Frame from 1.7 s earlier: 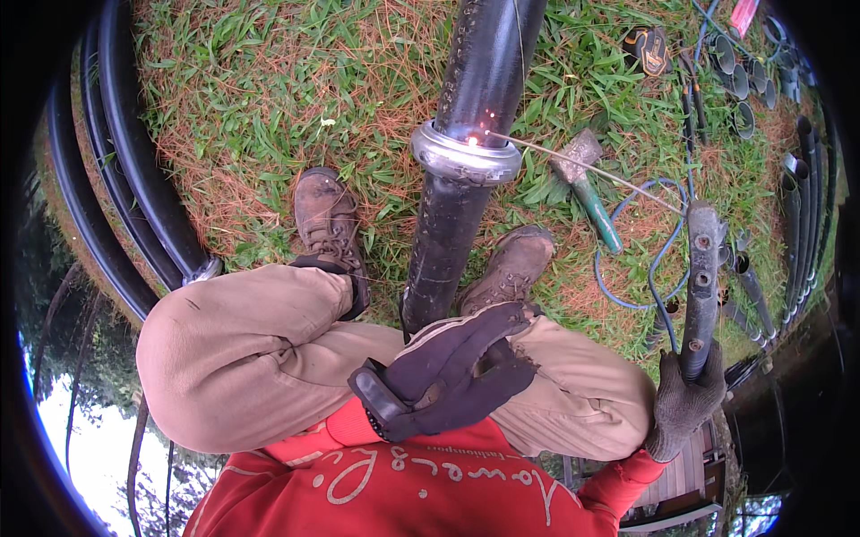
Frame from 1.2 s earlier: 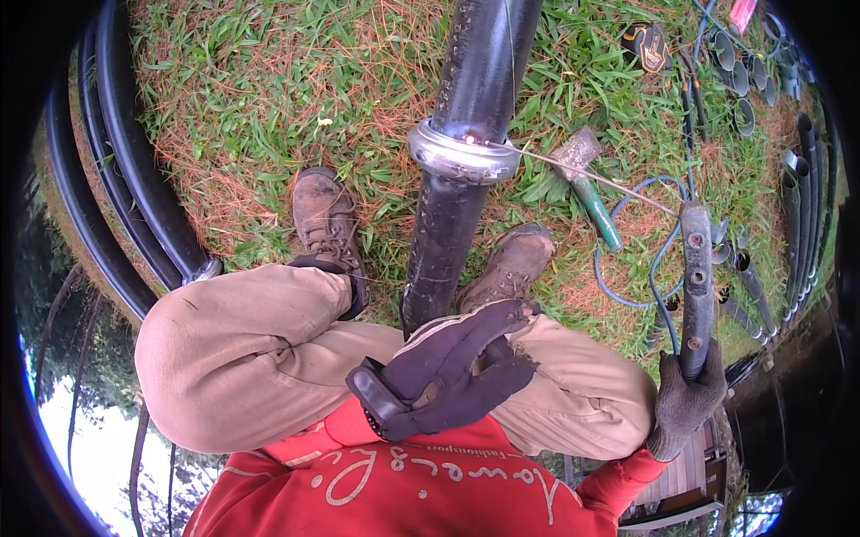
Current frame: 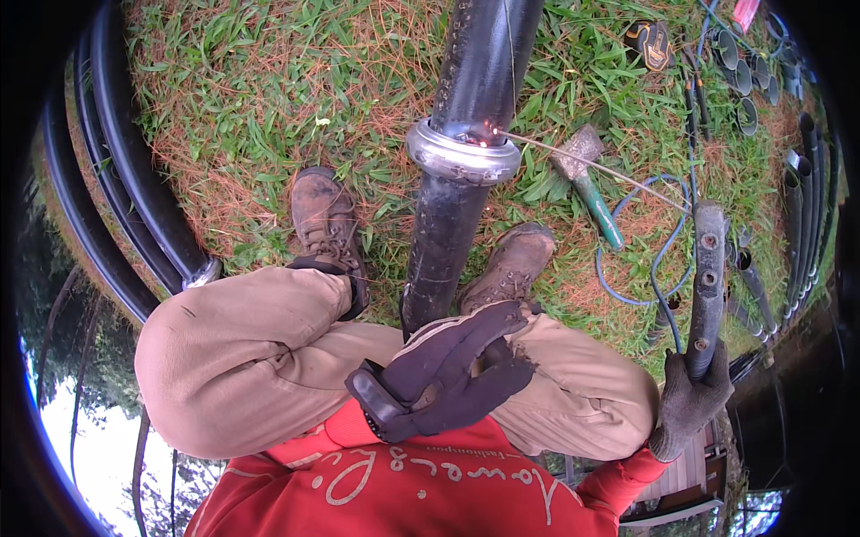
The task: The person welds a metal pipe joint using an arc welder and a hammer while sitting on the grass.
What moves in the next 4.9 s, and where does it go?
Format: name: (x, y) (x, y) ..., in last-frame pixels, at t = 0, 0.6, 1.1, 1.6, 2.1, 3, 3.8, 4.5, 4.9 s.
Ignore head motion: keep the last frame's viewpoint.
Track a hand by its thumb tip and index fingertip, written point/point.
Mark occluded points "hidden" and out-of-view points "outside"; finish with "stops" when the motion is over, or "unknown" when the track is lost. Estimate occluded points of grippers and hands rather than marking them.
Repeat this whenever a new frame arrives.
welding electrode holder with rod: (708, 289) (697, 284) (695, 280) (701, 284) (697, 282) (733, 296) (695, 279) stops
right hand: (679, 358)/(695, 345) (674, 353)/(694, 336) (676, 350)/(692, 332) (681, 351)/(697, 339) (678, 353)/(696, 331) (685, 358)/(702, 340) (679, 349)/(700, 327) stops

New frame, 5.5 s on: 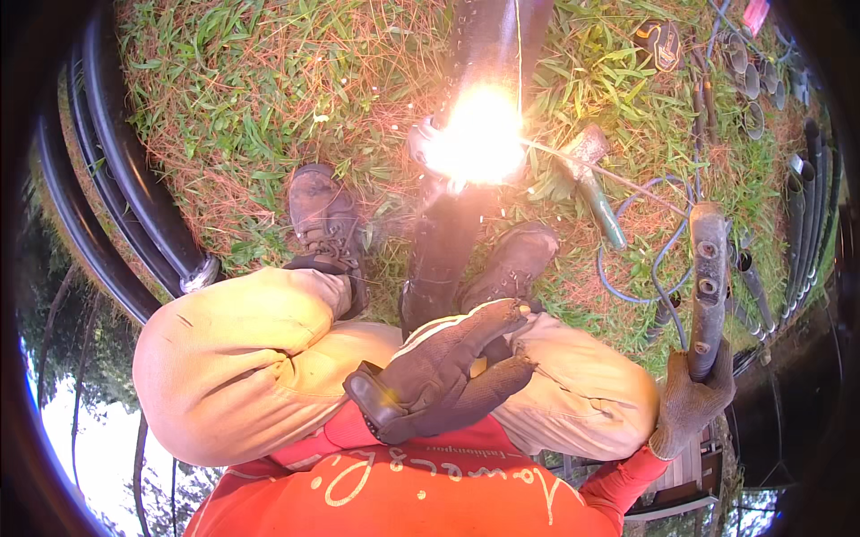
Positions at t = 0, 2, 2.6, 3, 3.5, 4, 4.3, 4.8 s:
welding electrode holder with rod: (708, 289) (699, 281) (695, 278) (691, 275) (730, 276) (721, 278) (684, 243) (659, 248)
right hand: (681, 356)/(701, 335) (677, 352)/(701, 327) (678, 350)/(702, 324) (677, 348)/(701, 321) (689, 345)/(710, 330) (694, 349)/(737, 328) (702, 340)/(746, 297) (704, 345)/(744, 302)

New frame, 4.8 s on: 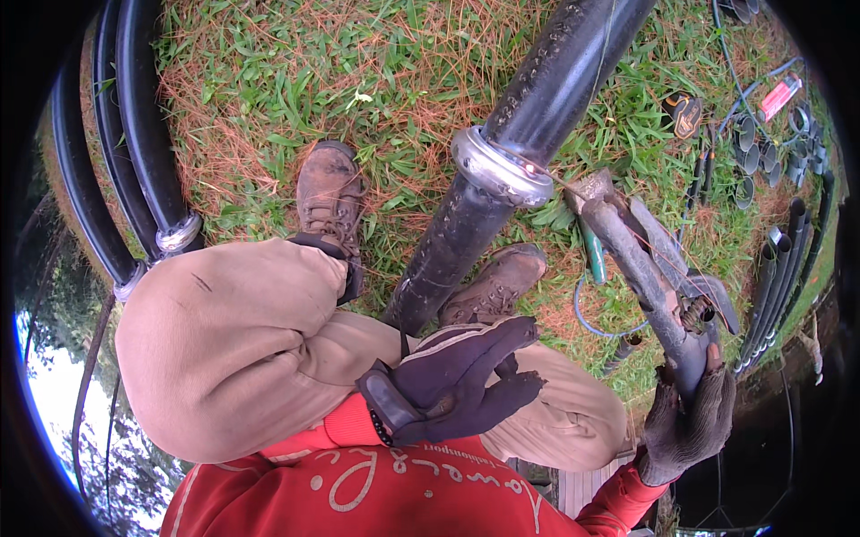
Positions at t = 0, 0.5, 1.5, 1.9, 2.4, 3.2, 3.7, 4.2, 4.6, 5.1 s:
welding electrode holder with rod: (652, 289) (671, 285) (659, 280) (668, 285) (657, 280) (680, 274) (645, 269) (642, 265) (662, 267) (644, 263)
left hand: (530, 393)/(536, 328) (528, 391)/(541, 325) (525, 390)/(539, 325) (524, 392)/(541, 330) (526, 391)/(541, 322) (514, 387)/(524, 327) (510, 382)/(520, 326) (509, 386)/(520, 325) (516, 378)/(529, 319) (507, 384)/(521, 319)
right hand: (677, 374)/(717, 341) (683, 372)/(722, 346) (661, 363)/(701, 332) (661, 365)/(700, 337) (659, 360)/(699, 330) (669, 361)/(710, 338) (655, 357)/(695, 327) (654, 353)/(692, 321) (661, 353)/(699, 325) (653, 350)/(692, 320)

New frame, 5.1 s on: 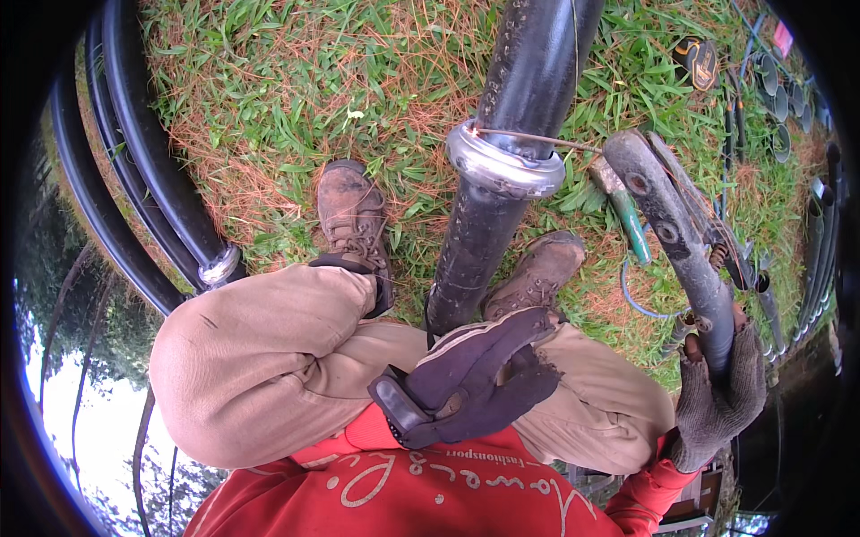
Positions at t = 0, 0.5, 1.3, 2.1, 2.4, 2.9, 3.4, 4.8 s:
welding electrode holder with rod: (680, 242) (679, 240) (696, 241) (685, 236) (683, 235) (700, 235) (683, 233) (678, 235)
left hand: (536, 389)/(544, 320) (537, 389)/(543, 324) (539, 392)/(549, 327) (543, 386)/(547, 321) (539, 390)/(549, 327) (541, 385)/(551, 333) (537, 387)/(548, 355) (529, 383)/(550, 360)

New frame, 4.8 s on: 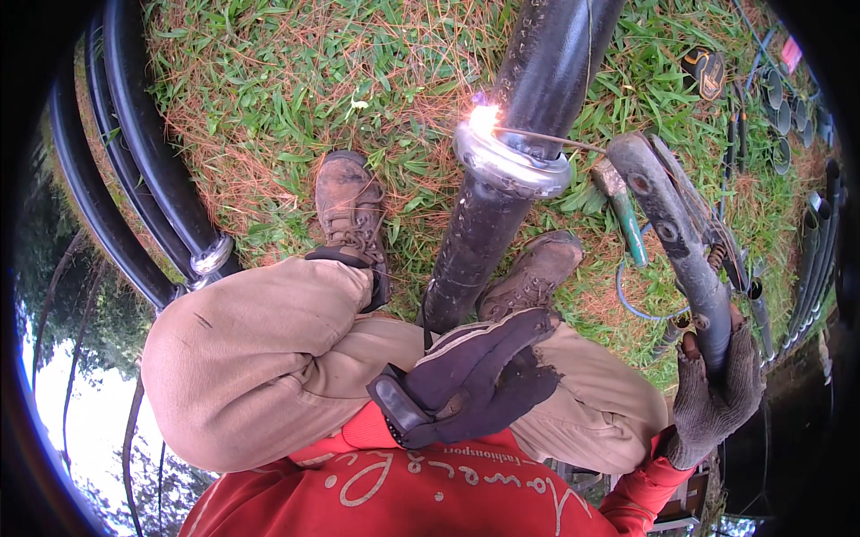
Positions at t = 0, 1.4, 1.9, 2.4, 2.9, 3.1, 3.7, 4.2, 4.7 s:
welding electrode holder with rod: (680, 242) (679, 241) (675, 240) (690, 242) (687, 237) (684, 237) (680, 237) (736, 258) (705, 271)
left hand: (528, 383)/(550, 360) (544, 384)/(553, 320) (540, 389)/(547, 322) (539, 392)/(546, 336) (543, 385)/(546, 318) (544, 385)/(551, 321) (536, 390)/(547, 346) (529, 395)/(542, 335) (530, 395)/(548, 339)
right hand: (693, 339)/(733, 303) (694, 342)/(732, 306) (693, 341)/(731, 303) (695, 339)/(736, 306) (698, 336)/(738, 302) (698, 334)/(737, 301) (695, 335)/(735, 299) (711, 361)/(757, 334) (690, 362)/(729, 332)

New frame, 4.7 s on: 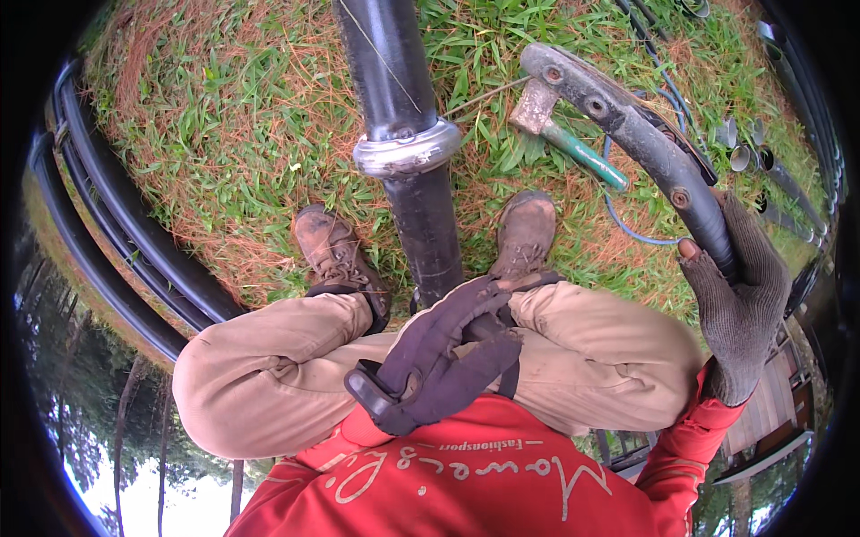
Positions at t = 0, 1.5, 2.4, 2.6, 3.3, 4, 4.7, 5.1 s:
welding electrode holder with rod: (648, 145) (647, 123) (627, 139) (729, 117) (595, 450) (433, 479) (680, 294) (656, 332)
left hand: (505, 352)/(506, 291) (502, 352)/(503, 289) (505, 356)/(504, 289) (516, 366)/(516, 296) (565, 450)/(576, 393) (582, 452)/(600, 406) (516, 483)/(529, 447) (490, 458)/(531, 453)
right hand: (688, 252)/(719, 195) (692, 232)/(722, 176) (682, 238)/(708, 182) (736, 244)/(763, 205) (536, 410)/(573, 360) (591, 395)/(610, 369) (652, 243)/(673, 229) (600, 226)/(609, 196)

